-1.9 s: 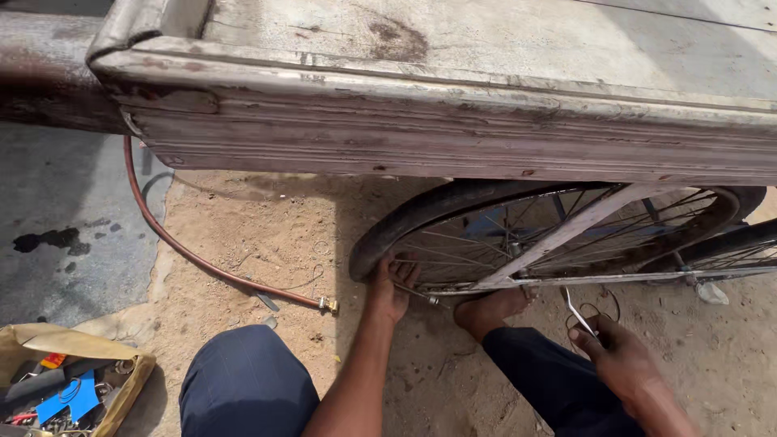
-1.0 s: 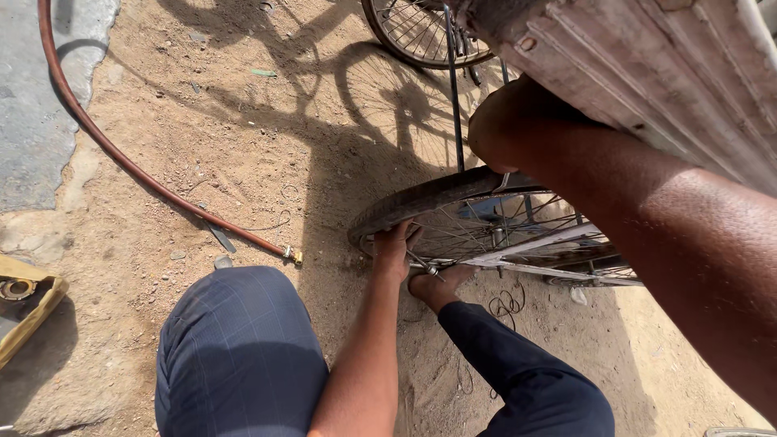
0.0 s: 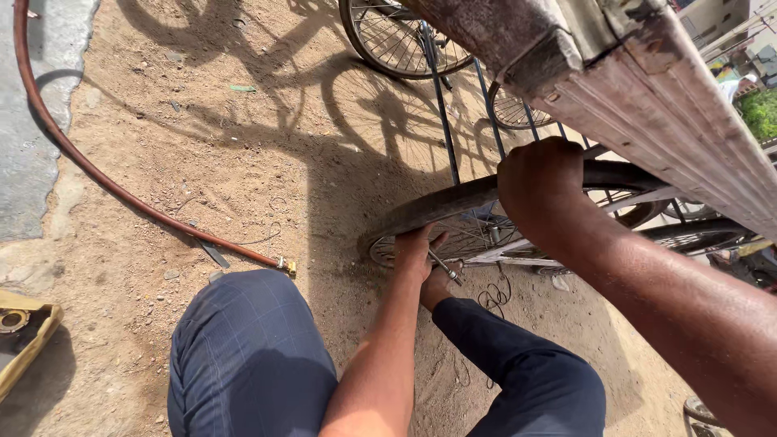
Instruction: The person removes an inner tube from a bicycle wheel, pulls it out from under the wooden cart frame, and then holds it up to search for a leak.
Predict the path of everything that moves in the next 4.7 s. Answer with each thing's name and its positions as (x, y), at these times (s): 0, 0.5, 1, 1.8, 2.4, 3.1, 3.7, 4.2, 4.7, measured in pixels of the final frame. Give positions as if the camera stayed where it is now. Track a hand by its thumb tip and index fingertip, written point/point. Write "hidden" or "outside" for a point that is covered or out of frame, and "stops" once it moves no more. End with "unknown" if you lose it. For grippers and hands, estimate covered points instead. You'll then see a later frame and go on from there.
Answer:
spoked wheel with black tire: (498, 221) (506, 223) (511, 230) (494, 224) (488, 208) (492, 203) (492, 205) (486, 209) (486, 205)
flat silver tire lever: hidden hidden hidden (516, 222) (487, 166) (492, 179) (496, 190) (486, 199) (498, 226)
metal rod tool with nut: (444, 267) (449, 271) (459, 277) (422, 287) (268, 264) stops
left hand: (436, 217)/(428, 210) (441, 221)/(433, 212) (443, 219)/(432, 210) (425, 232)/(397, 247) (461, 189)/(446, 165) (446, 184)/(446, 164) (437, 179)/(440, 157) (439, 196)/(428, 165) (435, 199)/(435, 152)
right hand: (526, 185)/(534, 182) (565, 211)/(568, 199) (563, 215)/(569, 209) (554, 240)/(536, 226) (501, 139)/(504, 134) (516, 169)/(525, 176) (517, 206)/(516, 190) (499, 218)/(500, 200) (515, 252)/(513, 236)

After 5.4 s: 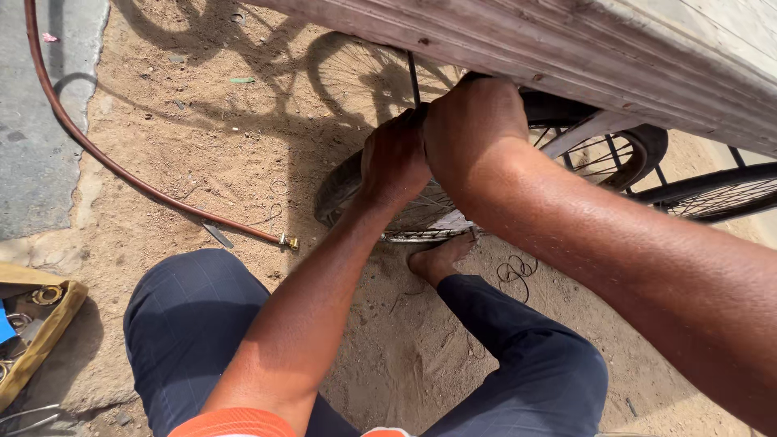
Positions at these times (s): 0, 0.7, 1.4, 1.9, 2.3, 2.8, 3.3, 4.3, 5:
spoked wheel with black tire: (486, 182) (458, 192) (482, 168) (491, 178) (494, 182) (486, 178) (467, 185) (462, 186) (471, 183)
flat silver tire lever: hidden hidden (492, 144) (453, 178) (367, 303) (297, 240) (301, 221) (290, 225) (352, 350)
left hand: (448, 134)/(431, 118) (433, 141)/(416, 134) (437, 139)/(438, 111) (429, 188)/(425, 142) (349, 286)/(333, 285) (302, 248)/(295, 249) (310, 224)/(301, 234) (290, 225)/(281, 231) (386, 311)/(373, 296)
right hand: (462, 145)/(469, 137) (444, 139)/(453, 135) (513, 171)/(506, 146) (453, 175)/(448, 180) (363, 316)/(358, 318) (375, 225)/(385, 197) (359, 212)/(365, 182) (348, 193)/(349, 194) (332, 205)/(335, 200)

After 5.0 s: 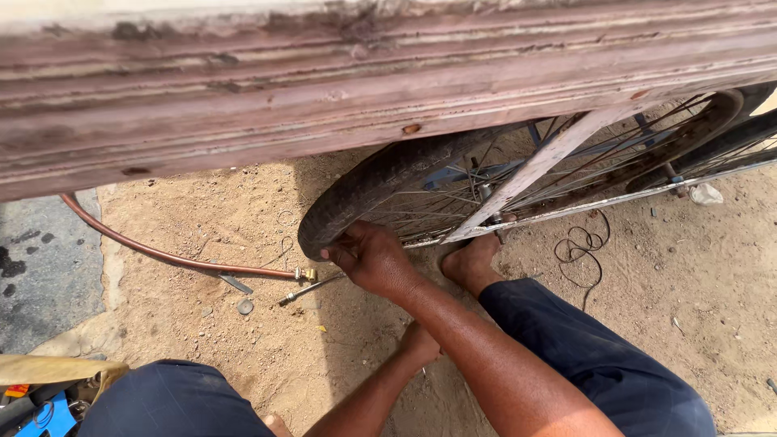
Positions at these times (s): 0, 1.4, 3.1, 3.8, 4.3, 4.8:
spoked wheel with black tire: (498, 182) (556, 171) (517, 168) (537, 174) (534, 176) (514, 190)
flat silver tire lever: (422, 369) (460, 371) stops
wooden cart: (388, 73) (485, 31) (390, 45) stops
left hand: (446, 330)/(434, 310) (92, 20)/outside (354, 288)/(327, 241) (377, 203)/(366, 195) (387, 123)/(383, 158) (355, 139)/(356, 164)
right hand: (324, 255)/(333, 243) (418, 185)/(404, 193) (335, 258)/(345, 256) (455, 175)/(439, 187) (432, 215)/(419, 215) (360, 289)/(344, 259)

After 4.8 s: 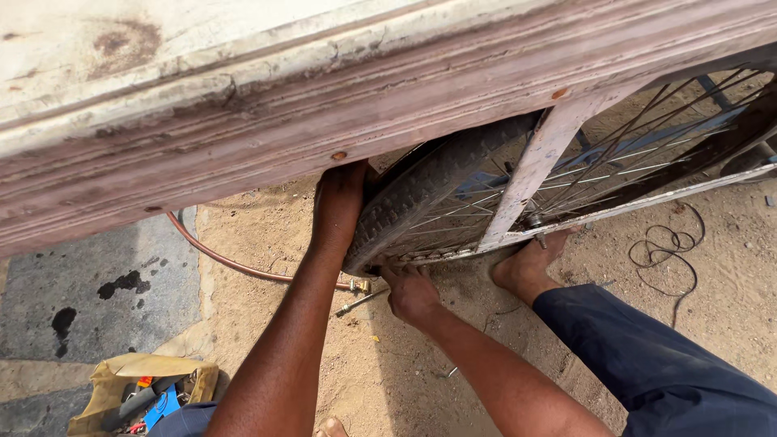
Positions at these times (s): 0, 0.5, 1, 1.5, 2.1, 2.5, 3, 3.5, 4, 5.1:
spoked wheel with black tire: (534, 188) (533, 182) (515, 193) (523, 174) (543, 190) (535, 182) (542, 191) (557, 198) (547, 195) (590, 191)
black rubber inner tube: hidden hidden hidden hidden hidden (383, 274) (376, 286) (367, 285) (367, 281) (431, 319)
wooden cart: (364, 85) (351, 71) (351, 87) stops
left hand: (357, 156)/(365, 178) (43, 114)/(0, 69) (181, 180)/(165, 157) (370, 144)/(388, 185) (363, 166)/(375, 204) (365, 155)/(378, 189) (352, 185)/(361, 200) (304, 203)/(326, 205) (351, 294)/(333, 277) (331, 233)/(330, 196)
right hand: (393, 295)/(378, 266) (356, 278)/(365, 259) (447, 172)/(439, 184) (435, 204)/(427, 208) (396, 300)/(374, 276) (383, 296)/(387, 285) (399, 304)/(404, 295) (375, 319)/(364, 298) (357, 291)/(357, 269) (441, 304)/(436, 268)

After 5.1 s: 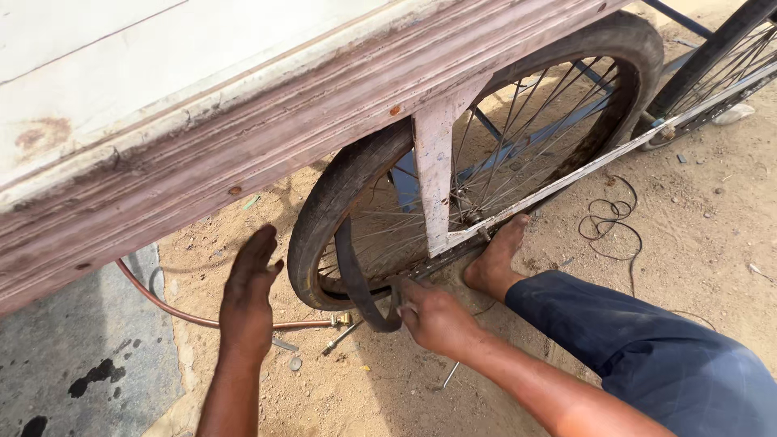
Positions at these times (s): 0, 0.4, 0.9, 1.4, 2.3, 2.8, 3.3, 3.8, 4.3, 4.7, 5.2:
spoked wheel with black tire: (467, 176) (467, 176) (499, 157) (464, 173) (466, 188) (457, 188) (450, 185) (451, 175) (454, 179) (440, 193) (440, 193)
black rubber inner tube: (374, 316) (380, 315) (380, 315) (456, 254) (347, 305) (323, 300) (353, 320) (345, 299) (353, 302) (348, 306) (348, 336)
wooden cart: (255, 127) (255, 127) (352, 64) (248, 116) stops
left hand: (277, 261)/(273, 227) (308, 110)/(269, 78) (415, 23)/outside (332, 288)/(262, 254) (328, 307)/(310, 291) (323, 310)/(310, 298) (316, 302)/(298, 286) (318, 289)/(293, 270) (323, 292)/(297, 278) (350, 306)/(343, 307) (354, 332)/(354, 333)
right hand: (403, 303)/(392, 271) (578, 100)/(564, 104) (504, 115)/(490, 113) (414, 271)/(414, 266) (366, 306)/(359, 290) (337, 308)/(333, 297) (373, 320)/(371, 314) (381, 399)/(370, 390) (375, 341)/(365, 298) (381, 332)/(371, 298) (380, 291)/(375, 299)

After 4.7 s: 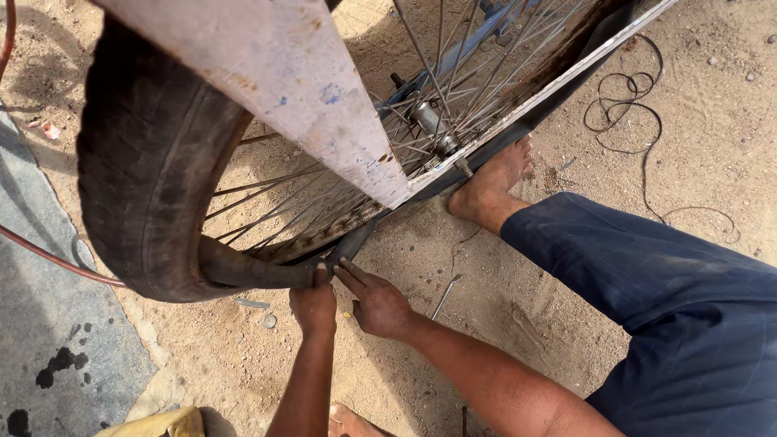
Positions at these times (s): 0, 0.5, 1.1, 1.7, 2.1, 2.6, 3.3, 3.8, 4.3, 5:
spoked wheel with black tire: (388, 115) (388, 115) (388, 115) (388, 115) (388, 115) (388, 115) (388, 115) (410, 87) (422, 41) (407, 90)
black rubber inner tube: (316, 273) (326, 301) (321, 297) (303, 294) (307, 291) (314, 290) (369, 223) stops
wooden cart: (255, 61) (255, 61) (255, 61) (255, 61) (255, 61) (255, 61) (255, 61) outside outside outside
left hand: (323, 267)/(318, 267) (333, 294)/(335, 292) (327, 293)/(326, 290) (292, 287)/(300, 271) (294, 281)/(313, 267) (332, 296)/(323, 265) (128, 216)/(119, 189) (87, 259)/(53, 236) (222, 196)/(254, 193) (232, 183)/(252, 173)
right hand: (359, 293)/(341, 259) (357, 241)/(353, 250) (343, 267)/(343, 264) (354, 258)/(346, 258) (357, 256)/(347, 257) (359, 258)/(353, 263) (384, 234)/(375, 208) (258, 251)/(269, 246) (230, 278)/(237, 237) (231, 306)/(238, 238)

